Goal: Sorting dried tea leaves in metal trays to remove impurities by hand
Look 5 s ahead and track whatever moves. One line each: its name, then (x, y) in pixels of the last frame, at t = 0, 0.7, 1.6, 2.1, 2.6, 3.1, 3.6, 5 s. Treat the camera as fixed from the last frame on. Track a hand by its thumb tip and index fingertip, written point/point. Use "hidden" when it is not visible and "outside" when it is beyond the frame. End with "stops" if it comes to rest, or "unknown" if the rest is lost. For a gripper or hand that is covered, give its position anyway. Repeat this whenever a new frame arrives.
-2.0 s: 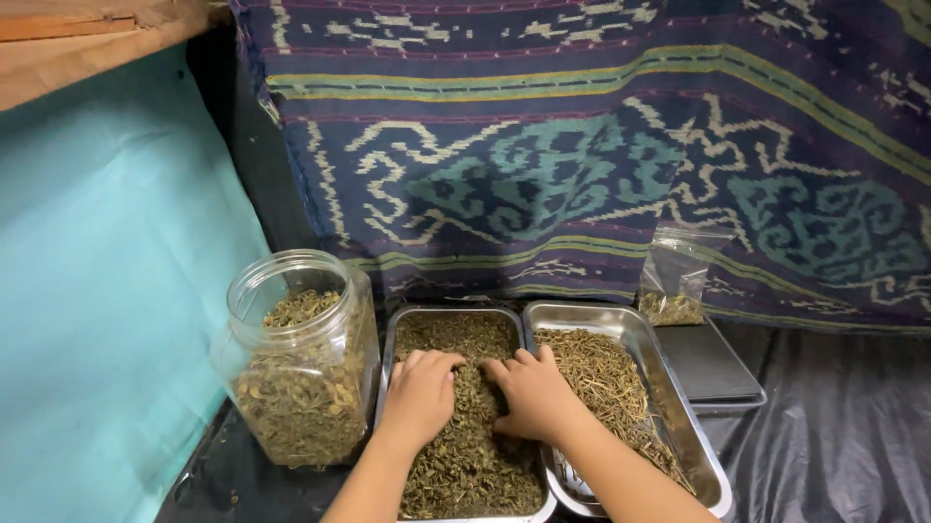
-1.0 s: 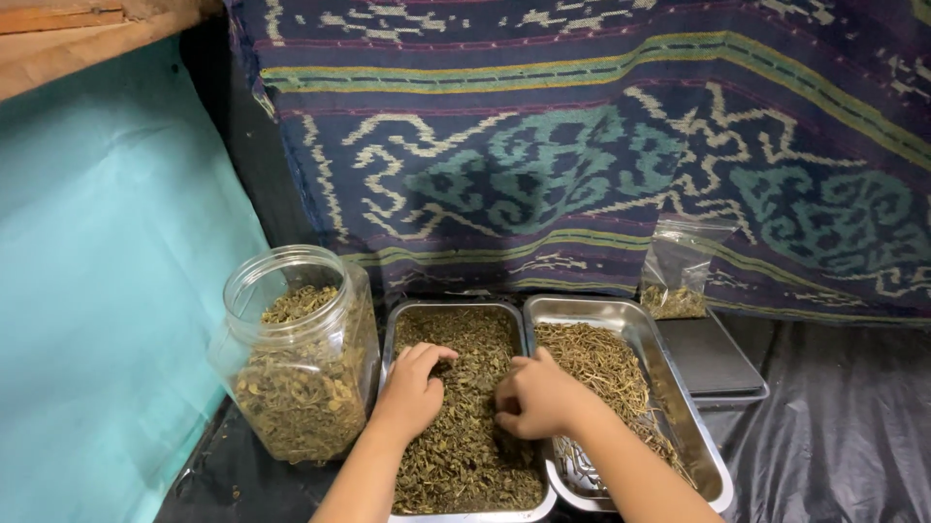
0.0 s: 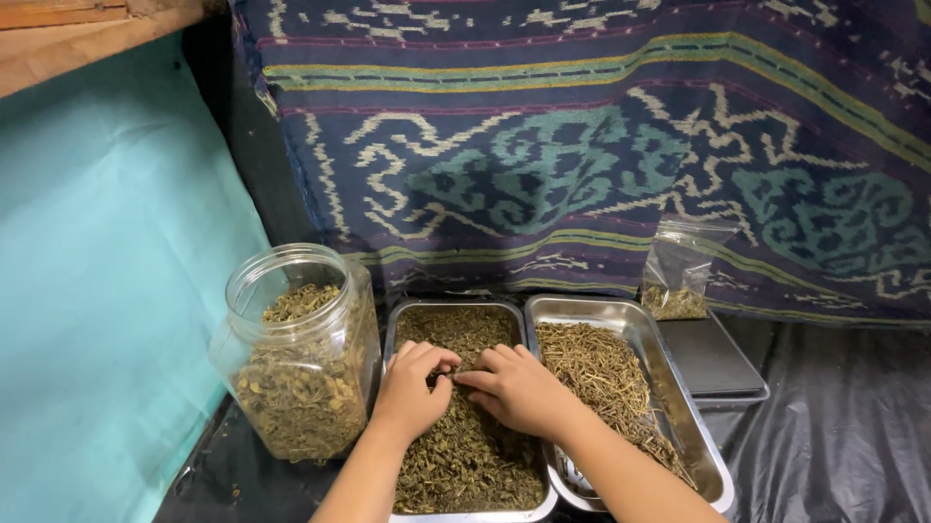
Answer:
pinch of dried tea leaves: (442, 373) (467, 370) (441, 372) (461, 377) (442, 359) (442, 351) hidden hidden
left hand: (440, 379)/(456, 364) (472, 373)/(476, 361) (455, 363)/(457, 356) (476, 385)/(470, 367) (454, 358)/(449, 350) (451, 343)/(449, 338) (307, 284)/(290, 254) (467, 367)/(475, 358)
right hand: (474, 399)/(460, 378) (480, 372)/(474, 367) (482, 387)/(482, 378) (482, 378)/(483, 374) (478, 384)/(464, 364) (497, 378)/(498, 370) (502, 372)/(488, 360) (497, 373)/(492, 369)

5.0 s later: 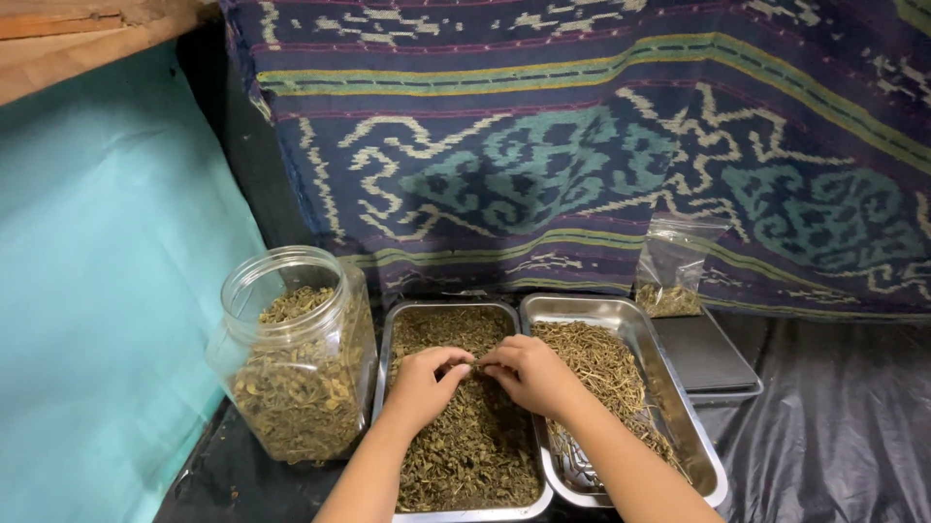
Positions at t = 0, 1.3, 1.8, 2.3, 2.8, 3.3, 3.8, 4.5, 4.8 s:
dried tea leaf: (476, 365) (475, 369) (409, 290) hidden hidden hidden hidden hidden hidden
left hand: (462, 367)/(470, 357) (468, 373)/(473, 361) (414, 307)/(421, 302) (323, 276)/(312, 248) (470, 377)/(470, 362) (451, 365)/(453, 358) (457, 372)/(462, 360) (437, 357)/(438, 352) (433, 364)/(432, 364)
right hand: (492, 373)/(487, 368) (483, 377)/(483, 374) (523, 356)/(532, 343) (488, 389)/(486, 380) (481, 373)/(479, 368) (481, 392)/(467, 373) (490, 376)/(479, 366) (477, 375)/(470, 358) (478, 370)/(471, 358)

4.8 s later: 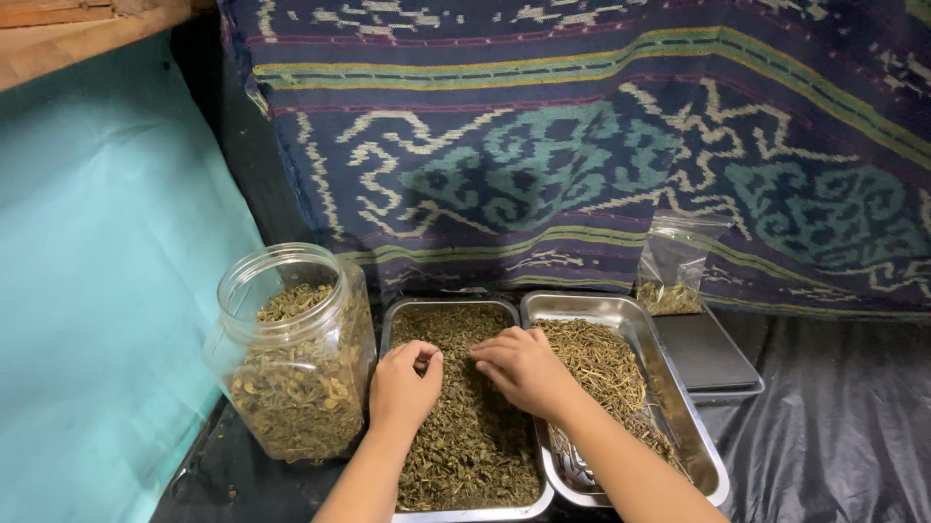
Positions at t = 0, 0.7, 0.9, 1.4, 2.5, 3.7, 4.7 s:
left hand: (434, 361)/(433, 360) (433, 358)/(435, 357) (434, 358)/(434, 357) (445, 361)/(447, 358) (442, 364)/(443, 362) (446, 368)/(450, 364) (454, 371)/(459, 363)
right hand: (480, 368)/(473, 355) (463, 397)/(453, 383) (497, 363)/(483, 359) (532, 335)/(528, 326) (479, 386)/(474, 377) (487, 387)/(479, 374) (491, 366)/(482, 356)

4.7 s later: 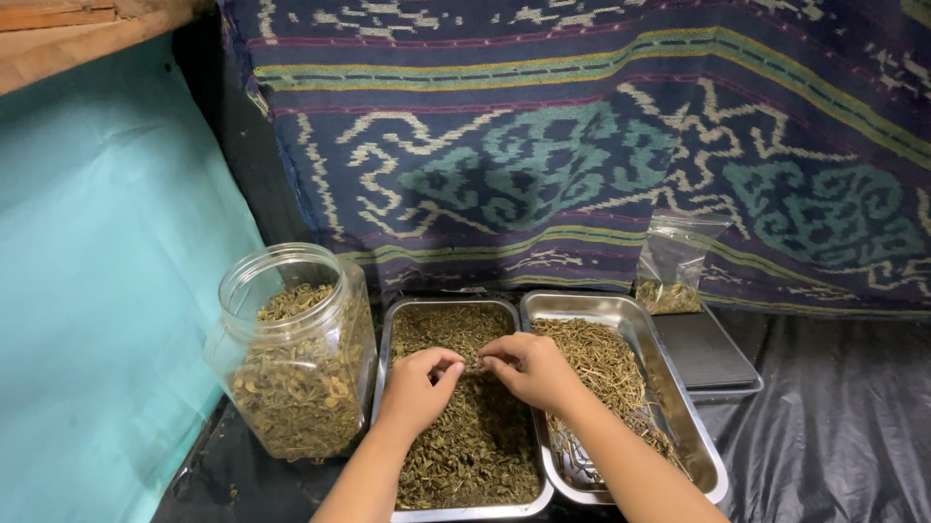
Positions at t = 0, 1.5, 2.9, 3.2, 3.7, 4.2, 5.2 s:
right hand: (490, 364)/(481, 355) (507, 368)/(500, 356) (493, 400)/(488, 389) (501, 381)/(502, 373) (535, 337)/(533, 327) (491, 438)/(488, 423) (494, 414)/(488, 404)

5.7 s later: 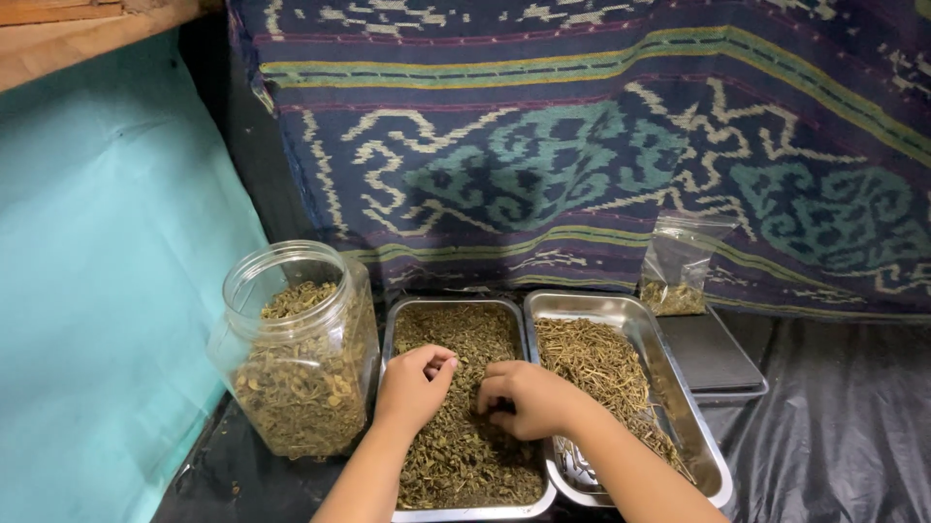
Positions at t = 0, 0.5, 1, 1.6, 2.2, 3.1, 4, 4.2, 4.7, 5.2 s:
right hand: (501, 421)/(486, 410) (508, 382)/(500, 377) (482, 427)/(466, 406) (510, 359)/(501, 349) (498, 393)/(494, 389) (553, 349)/(553, 325) (512, 372)/(500, 354) (513, 383)/(504, 375) (514, 371)/(509, 365) (520, 383)/(502, 367)

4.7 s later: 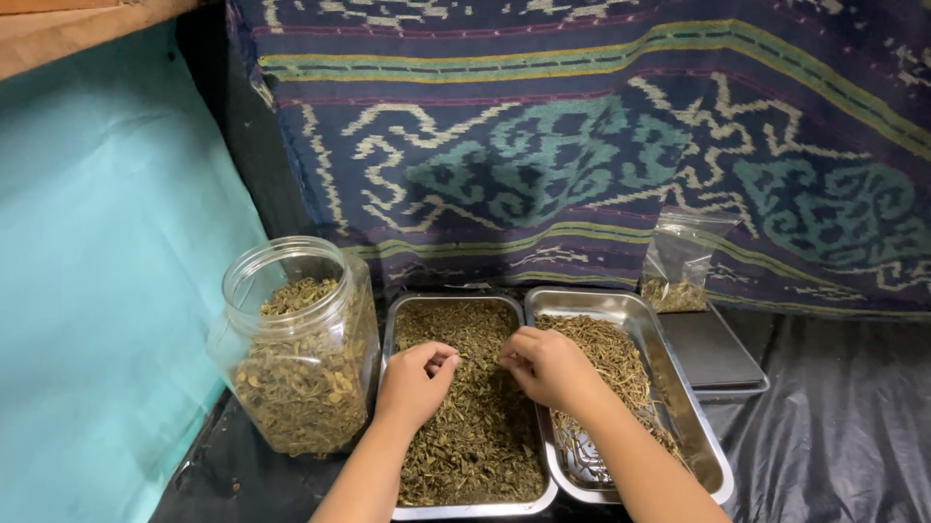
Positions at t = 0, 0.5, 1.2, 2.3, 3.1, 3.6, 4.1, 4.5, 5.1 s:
left hand: (451, 363)/(453, 356) (453, 363)/(456, 358) (451, 363)/(455, 357) (450, 363)/(454, 357) (451, 363)/(455, 356) (454, 365)/(458, 358) (461, 366)/(466, 355) (467, 369)/(476, 355) (471, 373)/(476, 355)
right hand: (513, 366)/(509, 360) (519, 379)/(501, 362) (544, 333)/(540, 344) (492, 361)/(488, 335) (513, 384)/(504, 339) (500, 379)/(490, 348) (496, 370)/(488, 358) (486, 369)/(485, 360) (485, 372)/(482, 365)

